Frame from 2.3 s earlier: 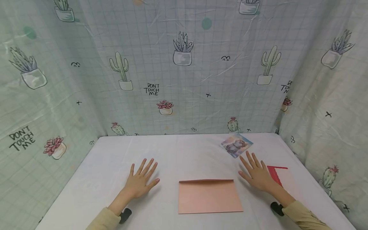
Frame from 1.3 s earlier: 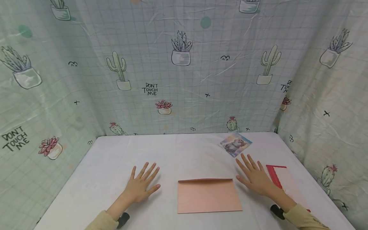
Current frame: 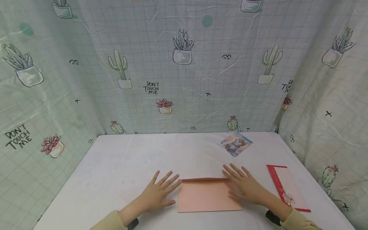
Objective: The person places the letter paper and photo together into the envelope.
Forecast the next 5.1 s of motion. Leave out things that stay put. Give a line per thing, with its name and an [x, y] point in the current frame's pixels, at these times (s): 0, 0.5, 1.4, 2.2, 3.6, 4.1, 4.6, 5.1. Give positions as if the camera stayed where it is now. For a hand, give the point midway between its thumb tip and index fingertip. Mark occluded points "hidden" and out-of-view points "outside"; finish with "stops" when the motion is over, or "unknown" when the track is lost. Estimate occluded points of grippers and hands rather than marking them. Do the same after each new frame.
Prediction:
left hand: [177, 192] [184, 199] [187, 204] [186, 203] [184, 200] stops
right hand: [224, 183] [221, 190] [219, 198] [219, 193] [216, 184] stops

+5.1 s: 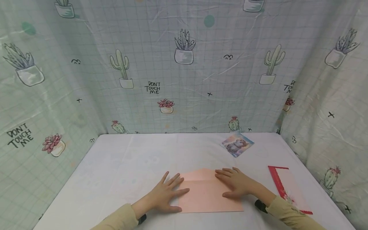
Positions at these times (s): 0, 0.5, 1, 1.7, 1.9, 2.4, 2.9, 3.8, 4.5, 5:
right hand: [218, 185] [220, 184] [226, 176] [239, 155] [243, 150] [245, 145] [248, 144] stops

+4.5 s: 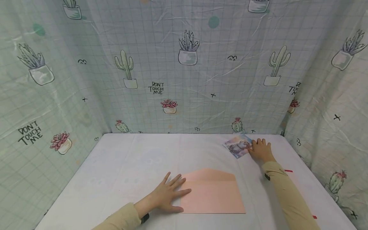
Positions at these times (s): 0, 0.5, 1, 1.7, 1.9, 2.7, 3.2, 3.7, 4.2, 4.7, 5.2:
cat photo: [239, 146] [240, 146] [240, 146] [240, 147] [241, 147] [243, 147] [242, 148] [243, 149] [241, 151] [237, 155] [234, 163]
right hand: [251, 146] [251, 146] [252, 146] [253, 143] [255, 143] [258, 144] [259, 147] [261, 151] [260, 152] [256, 156] [252, 161]

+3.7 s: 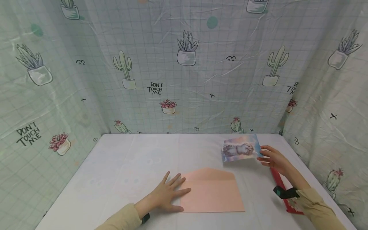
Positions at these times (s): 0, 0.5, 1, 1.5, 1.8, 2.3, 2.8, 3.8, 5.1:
cat photo: [241, 148] [240, 150] [235, 155] [233, 162] [233, 163] [231, 165] [229, 165] [226, 167] [220, 170]
right hand: [260, 150] [259, 151] [255, 155] [251, 160] [250, 160] [248, 162] [245, 160] [240, 157] [231, 158]

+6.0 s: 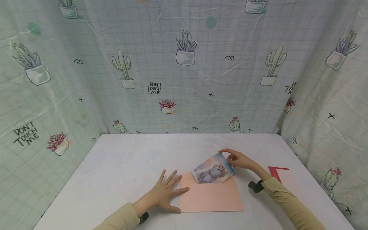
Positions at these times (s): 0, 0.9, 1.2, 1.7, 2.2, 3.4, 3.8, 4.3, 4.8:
cat photo: [213, 171] [210, 173] [209, 174] [210, 175] [211, 176] [209, 178] stops
right hand: [223, 157] [218, 161] [218, 163] [221, 166] [224, 167] [221, 173] [220, 176] stops

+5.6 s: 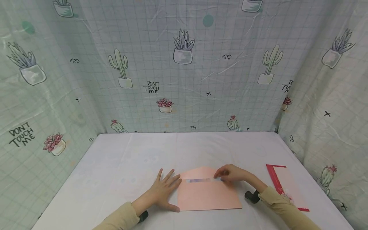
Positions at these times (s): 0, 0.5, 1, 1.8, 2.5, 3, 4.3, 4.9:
right hand: [217, 179] [210, 180] [205, 185] [205, 187] [209, 186] [222, 182] [258, 164] [271, 165]

